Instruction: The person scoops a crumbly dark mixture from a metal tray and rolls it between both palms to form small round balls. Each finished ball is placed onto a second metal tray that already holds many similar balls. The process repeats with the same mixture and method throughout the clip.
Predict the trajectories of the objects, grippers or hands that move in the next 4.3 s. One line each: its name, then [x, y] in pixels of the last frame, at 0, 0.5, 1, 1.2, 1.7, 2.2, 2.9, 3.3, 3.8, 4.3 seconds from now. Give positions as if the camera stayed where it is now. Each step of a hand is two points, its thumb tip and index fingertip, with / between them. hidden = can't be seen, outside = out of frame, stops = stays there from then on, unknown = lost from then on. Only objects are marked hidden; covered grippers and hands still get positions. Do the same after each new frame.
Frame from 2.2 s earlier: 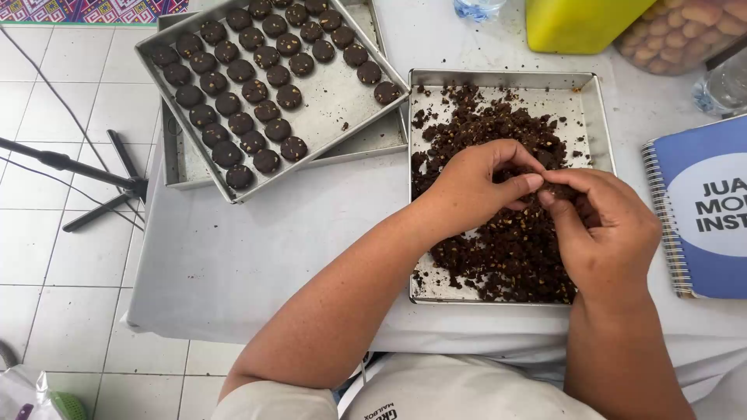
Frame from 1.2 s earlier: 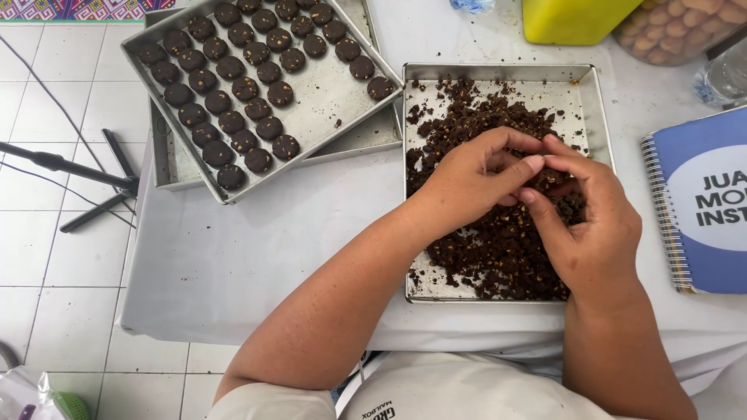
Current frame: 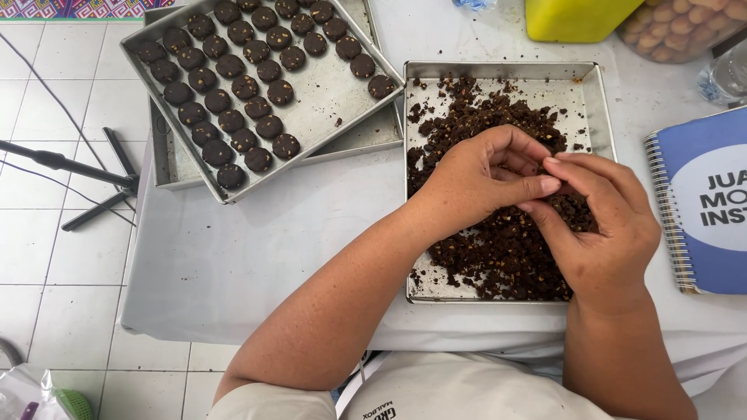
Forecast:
left hand: [556, 190]/[549, 163] [556, 193]/[531, 185] [560, 195]/[536, 190] [556, 188]/[528, 187] [555, 180]/[548, 171] [544, 163]/[546, 165] [558, 186]/[548, 169] [556, 182]/[557, 177] [552, 173]/[553, 161] [551, 175]/[556, 168]
right hand: [525, 191]/[551, 162] [545, 183]/[550, 171] [546, 187]/[552, 178] [540, 188]/[561, 162] [544, 183]/[569, 158] [551, 181]/[570, 162] [555, 179]/[565, 171] [555, 177]/[567, 177] [536, 186]/[564, 161] [555, 177]/[568, 163]

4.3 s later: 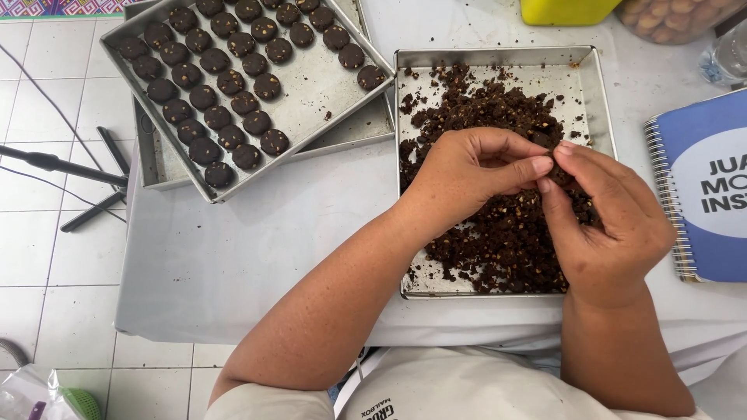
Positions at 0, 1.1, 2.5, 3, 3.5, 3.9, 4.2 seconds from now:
dark chocolate dough ball with nut bits: [558, 170] [560, 171] [474, 196] [472, 184] [470, 171] [466, 176] hidden
left hand: [547, 167]/[552, 158] [510, 156]/[545, 136] [445, 89]/[534, 82] [445, 93]/[544, 87] [431, 83]/[529, 70] [434, 87]/[531, 75] [424, 86]/[519, 66]
right hand: [551, 169]/[564, 154] [546, 180]/[582, 145] [482, 196]/[476, 197] [452, 231]/[452, 163] [477, 212]/[475, 146] [459, 229]/[464, 155] [442, 262]/[438, 187]

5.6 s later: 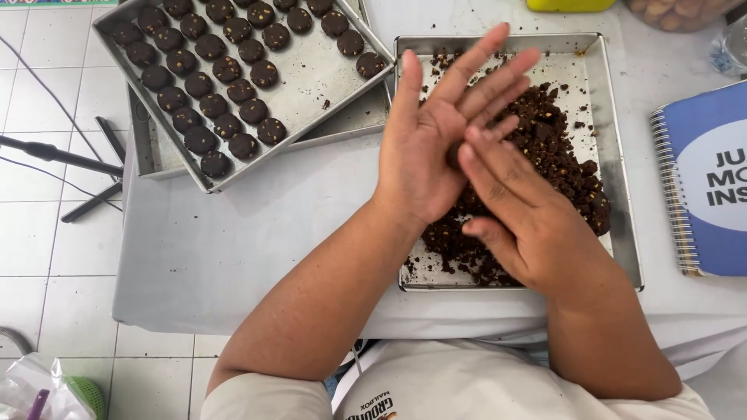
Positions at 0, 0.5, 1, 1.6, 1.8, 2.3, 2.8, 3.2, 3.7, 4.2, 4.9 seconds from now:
dark chocolate dough ball with nut bits: [458, 156] [446, 169] [455, 165] [465, 159] [464, 161] [460, 165] [457, 161] [456, 161] [459, 163] [458, 158] [474, 171]
left hand: [402, 56]/[502, 30] [400, 58]/[499, 25] [427, 68]/[526, 44] [422, 60]/[524, 41] [424, 69]/[515, 47] [438, 69]/[531, 49] [426, 62]/[537, 37] [427, 64]/[531, 39] [438, 68]/[541, 48] [420, 65]/[529, 40] [446, 70]/[556, 51]
right hand: [466, 224]/[465, 153] [454, 262]/[438, 197] [444, 251]/[446, 180] [478, 213]/[479, 146] [442, 267]/[436, 194] [448, 240]/[463, 155] [453, 238]/[461, 159] [452, 236]/[458, 157] [456, 227]/[456, 160] [471, 215]/[472, 147] [505, 188]/[504, 145]

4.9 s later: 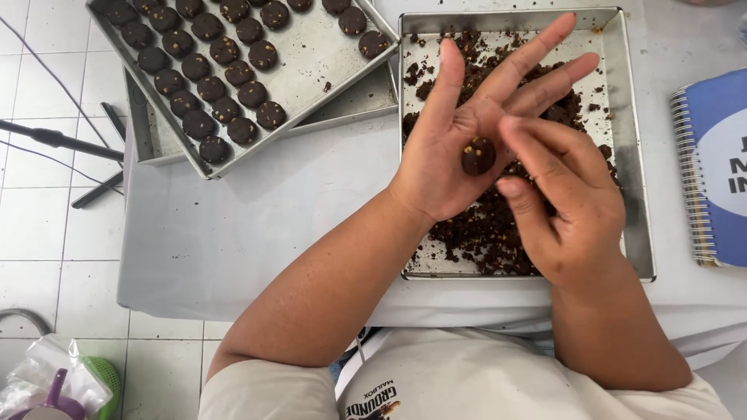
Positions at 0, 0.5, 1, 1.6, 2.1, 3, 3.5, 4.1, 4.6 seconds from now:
dark chocolate dough ball with nut bits: [477, 156] [485, 169] [468, 161] [458, 155] [454, 149] [460, 151] [487, 169] [468, 148] [469, 153]
left hand: [447, 47]/[569, 24] [460, 56]/[574, 47] [446, 45]/[557, 33] [433, 41]/[545, 21] [407, 35]/[530, 5] [411, 46]/[528, 13] [438, 64]/[552, 26] [411, 44]/[540, 7] [409, 47]/[557, 10]
right hand: [510, 174]/[510, 128] [494, 162]/[491, 148] [488, 174]/[473, 151] [467, 195]/[457, 147] [476, 196]/[471, 135] [476, 192]/[473, 125] [484, 180]/[498, 147] [485, 198]/[484, 137] [492, 200]/[497, 131]

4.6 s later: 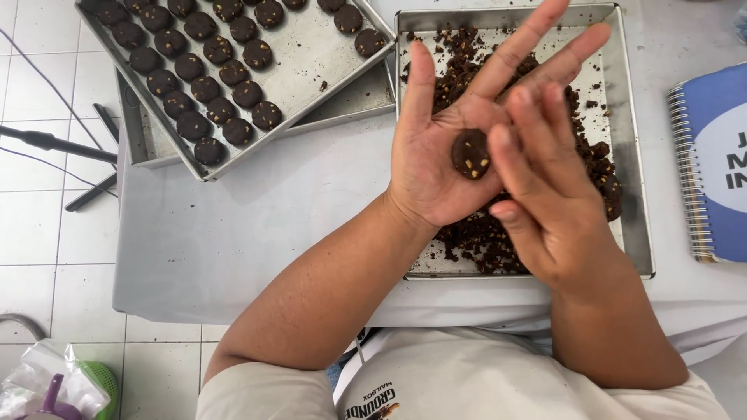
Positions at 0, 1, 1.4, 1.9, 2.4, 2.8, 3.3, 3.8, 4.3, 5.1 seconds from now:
dark chocolate dough ball with nut bits: [470, 154] [482, 169] [486, 173] [492, 182] [489, 175] [496, 169] [471, 152] [470, 147] [472, 158] [499, 175]
left hand: [409, 46]/[558, 8] [423, 53]/[568, 19] [430, 53]/[574, 28] [440, 56]/[584, 32] [440, 55]/[576, 27] [454, 61]/[579, 37] [420, 44]/[552, 8] [413, 40]/[543, 7] [429, 47]/[556, 15] [450, 52]/[564, 28]
right hand: [495, 202]/[500, 132] [484, 187]/[502, 145] [484, 196]/[508, 140] [481, 196]/[503, 162] [485, 181]/[481, 149] [479, 186]/[499, 144] [484, 197]/[482, 123] [482, 204]/[488, 126] [482, 195]/[478, 125] [493, 177]/[508, 164]

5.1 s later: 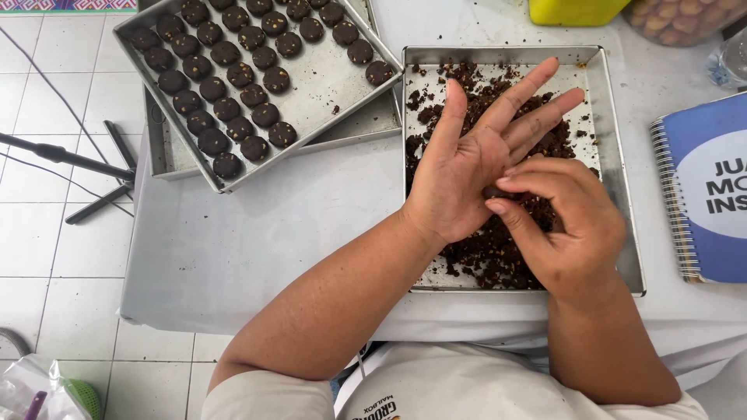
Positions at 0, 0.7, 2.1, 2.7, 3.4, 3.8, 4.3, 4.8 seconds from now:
dark chocolate dough ball with nut bits: [497, 192] [500, 186] [480, 176] [491, 183] [491, 187] [481, 198] [571, 158] [428, 130]
left hand: [454, 84]/[552, 66] [467, 83]/[577, 85] [444, 80]/[546, 61] [452, 80]/[565, 71] [450, 86]/[548, 68] [448, 91]/[544, 66] [566, 153]/[570, 137] [406, 90]/[404, 77]
right hand: [491, 195]/[505, 183] [494, 185]/[498, 166] [490, 191]/[483, 157] [487, 200]/[504, 154] [487, 195]/[498, 170] [486, 202]/[482, 194] [559, 162]/[603, 130] [557, 175]/[571, 147]

